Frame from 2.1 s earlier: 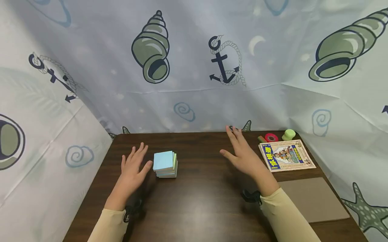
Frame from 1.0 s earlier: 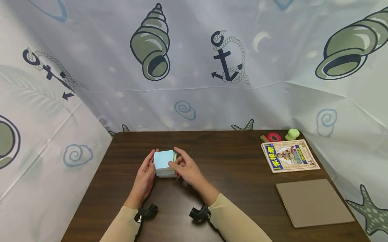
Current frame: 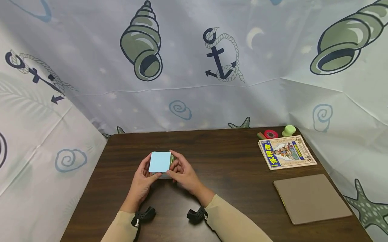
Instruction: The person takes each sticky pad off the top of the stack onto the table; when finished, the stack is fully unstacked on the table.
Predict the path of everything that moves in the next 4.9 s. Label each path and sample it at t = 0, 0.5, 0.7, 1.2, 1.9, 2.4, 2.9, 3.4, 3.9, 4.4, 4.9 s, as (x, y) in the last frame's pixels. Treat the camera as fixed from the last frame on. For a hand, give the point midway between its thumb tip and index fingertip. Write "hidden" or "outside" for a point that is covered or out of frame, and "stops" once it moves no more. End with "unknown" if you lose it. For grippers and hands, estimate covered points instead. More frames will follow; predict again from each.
blue sticky pad: (159, 162) (161, 163) (163, 163) (183, 156) (192, 143) (190, 145) stops
right hand: (164, 161) (166, 163) (168, 162) (186, 149) (193, 144) (190, 147) (186, 149) (189, 146) (180, 149) (168, 156) (167, 159)

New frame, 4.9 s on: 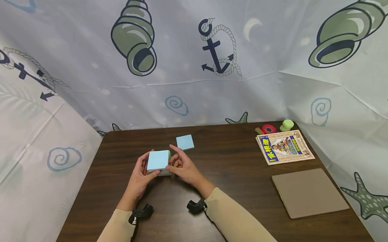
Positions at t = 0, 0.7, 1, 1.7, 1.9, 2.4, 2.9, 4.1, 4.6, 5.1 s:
blue sticky pad: (158, 160) (159, 160) (163, 159) (181, 147) (189, 141) (203, 136) (203, 137) stops
right hand: (163, 156) (162, 158) (167, 156) (182, 147) (191, 142) (204, 136) (204, 137) (186, 143) (161, 157) (161, 159)

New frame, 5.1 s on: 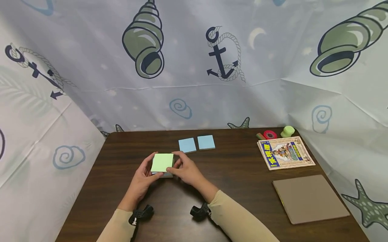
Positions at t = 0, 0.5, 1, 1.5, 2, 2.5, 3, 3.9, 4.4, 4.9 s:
green sticky pad: (162, 163) (166, 161) (181, 154) (208, 146) (226, 140) (230, 141) stops
right hand: (164, 160) (168, 158) (184, 149) (210, 144) (225, 140) (228, 141) (227, 144) (220, 141) (180, 153) (166, 157)

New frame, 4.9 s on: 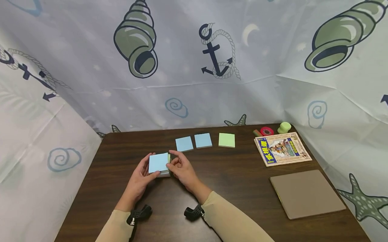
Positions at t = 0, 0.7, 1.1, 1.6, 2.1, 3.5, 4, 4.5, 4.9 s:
blue sticky pad: (158, 163) (159, 163) (159, 163) (163, 162) (170, 163) (187, 161) stops
right hand: (163, 157) (162, 159) (162, 160) (166, 160) (174, 160) (184, 160) (184, 162) (183, 159) (168, 158)

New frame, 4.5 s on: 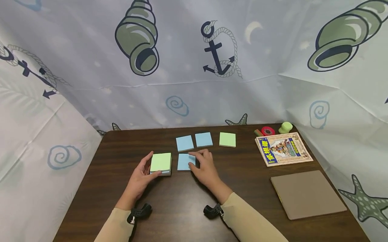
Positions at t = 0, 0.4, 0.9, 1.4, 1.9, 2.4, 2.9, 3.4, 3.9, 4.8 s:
green sticky pad: (161, 162) (161, 162) (160, 162) (160, 162) (159, 162) (161, 162) (178, 157) (203, 157) (209, 158) (208, 158)
right hand: (183, 158) (169, 157) (160, 158) (160, 158) (160, 159) (164, 160) (180, 153) (203, 151) (209, 152) (203, 155)

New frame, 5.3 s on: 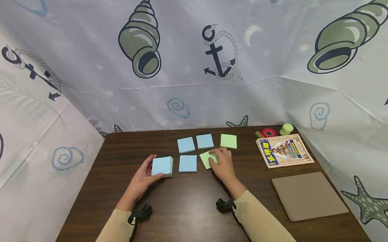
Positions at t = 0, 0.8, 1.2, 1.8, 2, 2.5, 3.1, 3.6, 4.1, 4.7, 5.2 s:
blue sticky pad: (161, 166) (161, 166) (160, 166) (161, 166) (160, 167) (160, 168) (166, 165) (201, 160) (230, 161) stops
right hand: (204, 155) (167, 158) (161, 163) (161, 163) (161, 163) (161, 164) (167, 159) (200, 155) (230, 153) (231, 154) (228, 157)

